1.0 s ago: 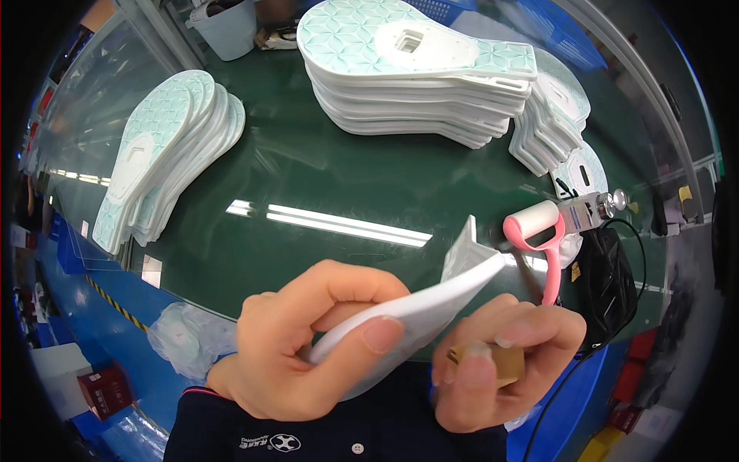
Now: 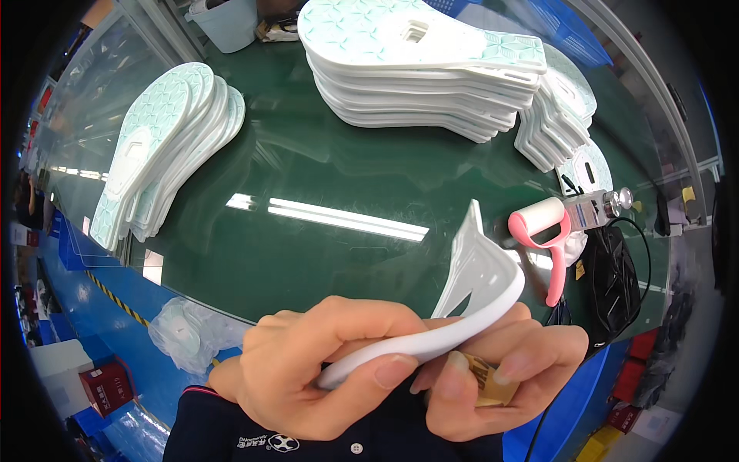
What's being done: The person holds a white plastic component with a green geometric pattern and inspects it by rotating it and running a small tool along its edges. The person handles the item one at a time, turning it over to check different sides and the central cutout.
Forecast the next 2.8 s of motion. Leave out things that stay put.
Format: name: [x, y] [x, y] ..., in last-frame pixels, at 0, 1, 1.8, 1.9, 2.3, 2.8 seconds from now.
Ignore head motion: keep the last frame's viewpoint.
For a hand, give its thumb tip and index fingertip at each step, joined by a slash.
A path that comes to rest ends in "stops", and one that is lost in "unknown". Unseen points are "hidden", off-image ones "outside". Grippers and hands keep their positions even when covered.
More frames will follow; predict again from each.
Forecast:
white plastic component with green pattern: [460, 318] [442, 303] [468, 329] [467, 328] stops
small brass-colored scraper tool: [488, 382] [492, 353] [492, 394] [492, 391] [492, 387] [485, 402]
left hand: [400, 363]/[403, 320] [404, 326]/[406, 302] [409, 367]/[399, 334] [412, 367]/[399, 333] [414, 366]/[396, 330] [401, 362]/[428, 317]
right hand: [431, 358]/[486, 371] [438, 343]/[508, 322] [445, 376]/[504, 379] [448, 371]/[498, 383] [448, 364]/[497, 374] [432, 396]/[514, 373]

